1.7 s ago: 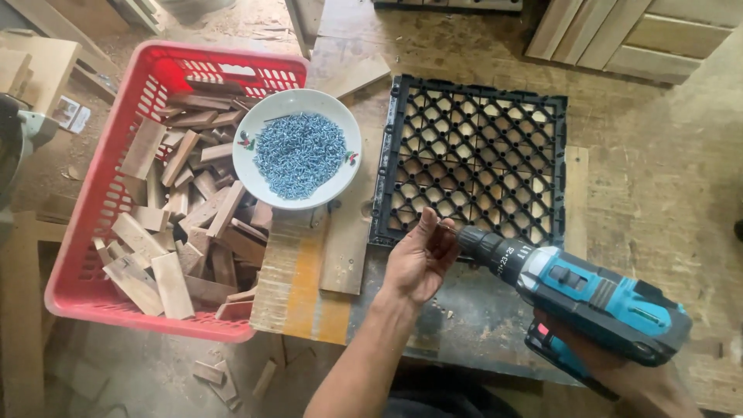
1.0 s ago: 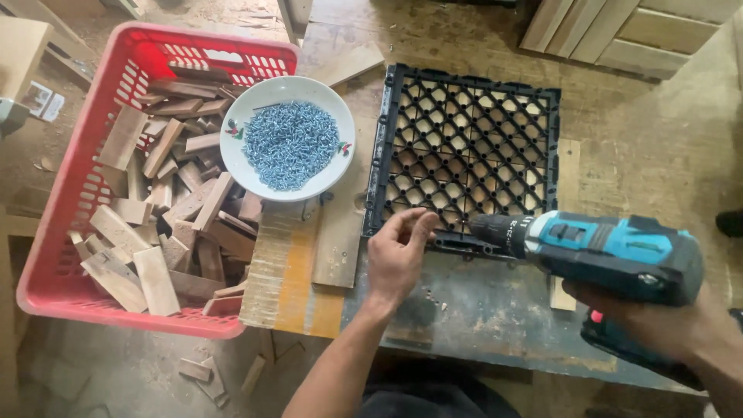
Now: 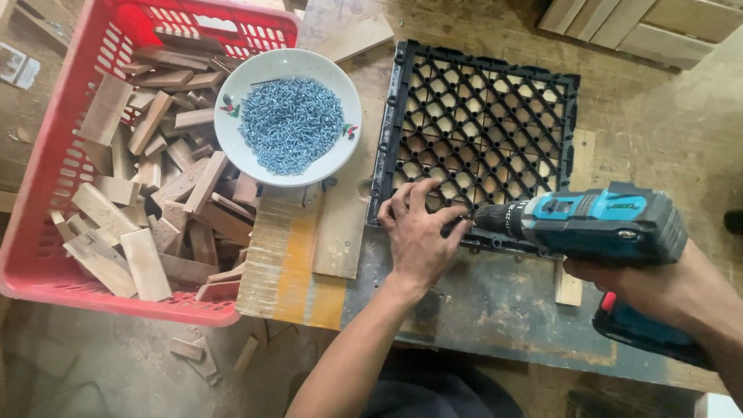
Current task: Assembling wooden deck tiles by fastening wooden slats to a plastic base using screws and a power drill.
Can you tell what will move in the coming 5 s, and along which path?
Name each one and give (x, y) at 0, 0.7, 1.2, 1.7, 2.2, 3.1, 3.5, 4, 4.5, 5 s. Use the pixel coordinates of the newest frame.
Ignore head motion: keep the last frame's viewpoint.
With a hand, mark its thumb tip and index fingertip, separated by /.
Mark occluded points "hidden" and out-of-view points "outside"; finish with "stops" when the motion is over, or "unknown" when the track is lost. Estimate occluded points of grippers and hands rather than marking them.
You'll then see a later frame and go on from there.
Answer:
blue and black cordless drill: (598, 226) (577, 227) (582, 225) (579, 227) (557, 208) (618, 242) (590, 268) (563, 258) (516, 201) (530, 195)
small metal screw: hidden hidden hidden hidden hidden hidden (434, 203) (421, 207) (405, 209) (406, 203)
left hand: (472, 224)/(462, 210) (468, 225)/(461, 211) (467, 222)/(461, 211) (461, 225)/(459, 209) (355, 167)/(358, 155) (343, 164)/(341, 148) (421, 198)/(428, 198) (402, 196)/(428, 212) (392, 215)/(379, 201) (410, 212)/(404, 191)
right hand: (564, 265)/(567, 222) (569, 264)/(578, 242) (559, 260)/(558, 212) (561, 265)/(557, 210) (564, 246)/(553, 212) (572, 269)/(590, 214) (540, 287)/(564, 240) (541, 287)/(528, 215) (505, 249)/(515, 173) (512, 244)/(501, 190)

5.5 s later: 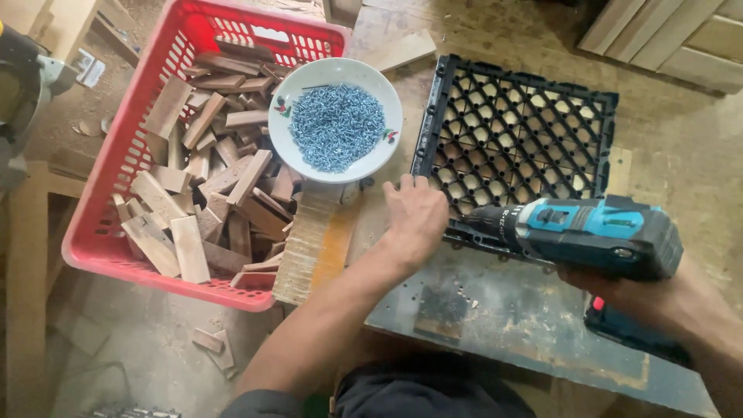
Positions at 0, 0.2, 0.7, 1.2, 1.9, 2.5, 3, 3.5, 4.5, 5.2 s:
blue and black cordless drill: (590, 237) (605, 255) (597, 264) (584, 267) (603, 287) (597, 285) (558, 206) (512, 178) (612, 217) (581, 219)
left hand: (427, 214)/(429, 220) (425, 199)/(427, 198) (423, 208)/(421, 222) (425, 205)/(432, 217) (432, 202)/(439, 208) (431, 206)/(450, 222) (426, 215)/(405, 192) (370, 170)/(357, 156) (324, 129)/(323, 132) (423, 163)/(431, 168)
right hand: (557, 271)/(562, 222) (573, 283)/(612, 222) (568, 295)/(592, 250) (557, 300)/(576, 247) (558, 304)/(576, 255) (569, 315)/(568, 236) (530, 253)/(535, 187) (512, 226)/(496, 184) (565, 239)/(611, 190) (552, 256)/(557, 191)

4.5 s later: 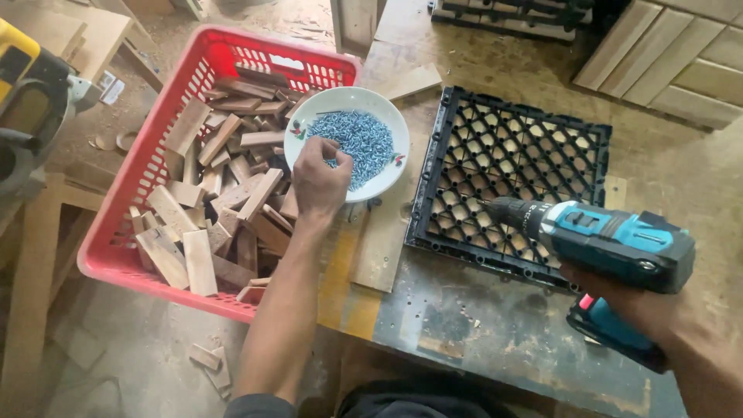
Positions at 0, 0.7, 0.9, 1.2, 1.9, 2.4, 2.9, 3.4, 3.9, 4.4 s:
blue and black cordless drill: (606, 244) (577, 245) (565, 255) (546, 187) (500, 148) (505, 166) (590, 232) (578, 260) (585, 273) (590, 227)
left hand: (336, 154)/(335, 157) (428, 188)/(436, 194) (438, 201)/(444, 211) (416, 204)/(413, 199) (386, 177)/(381, 174) (351, 153)/(350, 148) (342, 157)/(343, 159) (409, 190)/(409, 176) (436, 200)/(443, 195) (436, 182)/(457, 199)
right hand: (563, 264)/(605, 218) (551, 280)/(554, 218) (550, 270)/(534, 214) (527, 226)/(526, 182) (508, 195)/(500, 157) (516, 202)/(510, 183) (555, 262)/(574, 207) (542, 285)/(563, 234) (558, 296)/(554, 238) (550, 254)/(574, 194)

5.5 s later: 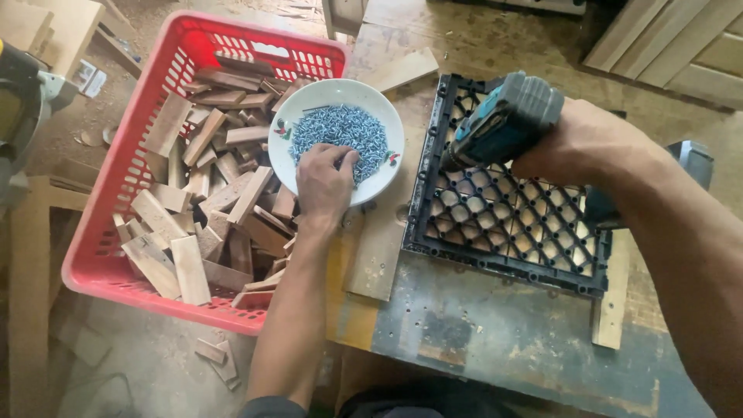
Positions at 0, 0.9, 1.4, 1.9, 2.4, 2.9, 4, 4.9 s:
blue and black cordless drill: (503, 123) (658, 291) (660, 325) (670, 247) (605, 210) (581, 202) (656, 287) (626, 176)
small metal screw: hidden (500, 205) (518, 224) (520, 228) hidden hidden hidden hidden
small metal screw: hidden hidden hidden hidden hidden hidden (502, 202) (504, 183)
left hand: (356, 152)/(351, 150) (486, 195)/(493, 199) (504, 217)/(508, 221) (409, 179)/(407, 173) (351, 168)/(326, 152) (342, 164)/(338, 161) (492, 194)/(494, 198) (364, 158)/(359, 150)
right hand: (521, 176)/(517, 147) (600, 298)/(611, 302) (613, 347)/(637, 275) (620, 276)/(655, 218) (575, 251)/(591, 212) (561, 246)/(569, 210) (597, 301)/(630, 266) (585, 206)/(612, 170)

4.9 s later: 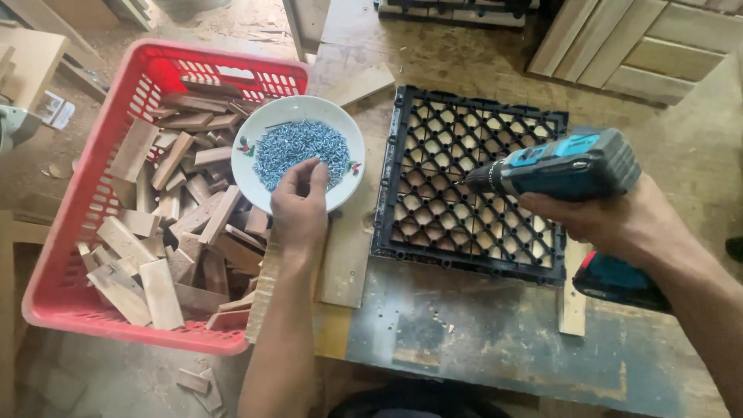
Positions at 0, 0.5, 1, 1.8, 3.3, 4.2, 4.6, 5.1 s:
blue and black cordless drill: (561, 167) (526, 130) (502, 135) (627, 261) (558, 152) (665, 299) (671, 315) (682, 247)
small metal screw: hidden hidden hidden hidden hidden (513, 205) (536, 215) (555, 196)
left hand: (323, 167)/(320, 161) (312, 176)/(290, 164) (295, 162)/(291, 162) (479, 184)/(482, 190) (311, 177)/(304, 182) (493, 196)/(498, 201) (527, 203)/(529, 213) (528, 218)/(522, 211)
right hand: (526, 198)/(551, 163) (497, 175)/(508, 140) (486, 181)/(496, 144) (581, 279)/(600, 242) (536, 198)/(552, 159) (615, 306)/(635, 317) (614, 327)/(652, 333) (632, 257)/(651, 285)

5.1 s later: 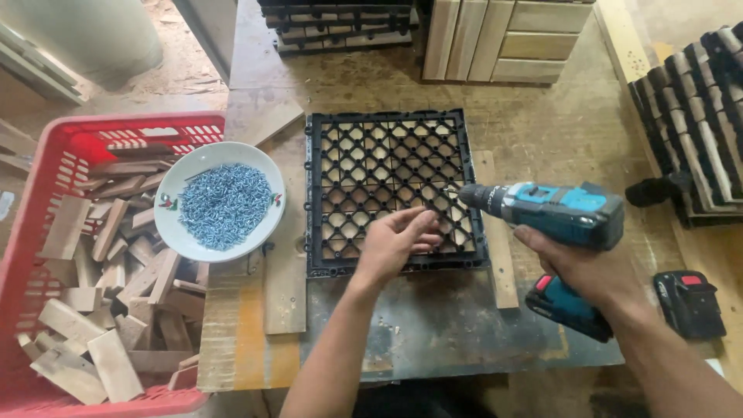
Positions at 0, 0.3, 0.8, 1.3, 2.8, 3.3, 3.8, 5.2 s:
blue and black cordless drill: (555, 214) (538, 186) (497, 134) (471, 157) (528, 279) (495, 150) (456, 101) (522, 230)
small metal screw: hidden hidden hidden hidden (431, 204) (410, 163) hidden hidden
left hand: (431, 215)/(433, 210) (305, 198)/(300, 191) (251, 218)/(229, 208) (243, 214)/(237, 211) (427, 196)/(432, 205) (284, 182)/(282, 176) (248, 216)/(243, 218) (380, 177)/(392, 180)
right hand: (520, 231)/(542, 252) (506, 207)/(529, 189) (479, 170)/(482, 147) (456, 192)/(485, 166) (514, 302)/(516, 234) (468, 176)/(493, 182) (442, 142)/(462, 132) (477, 254)/(501, 218)

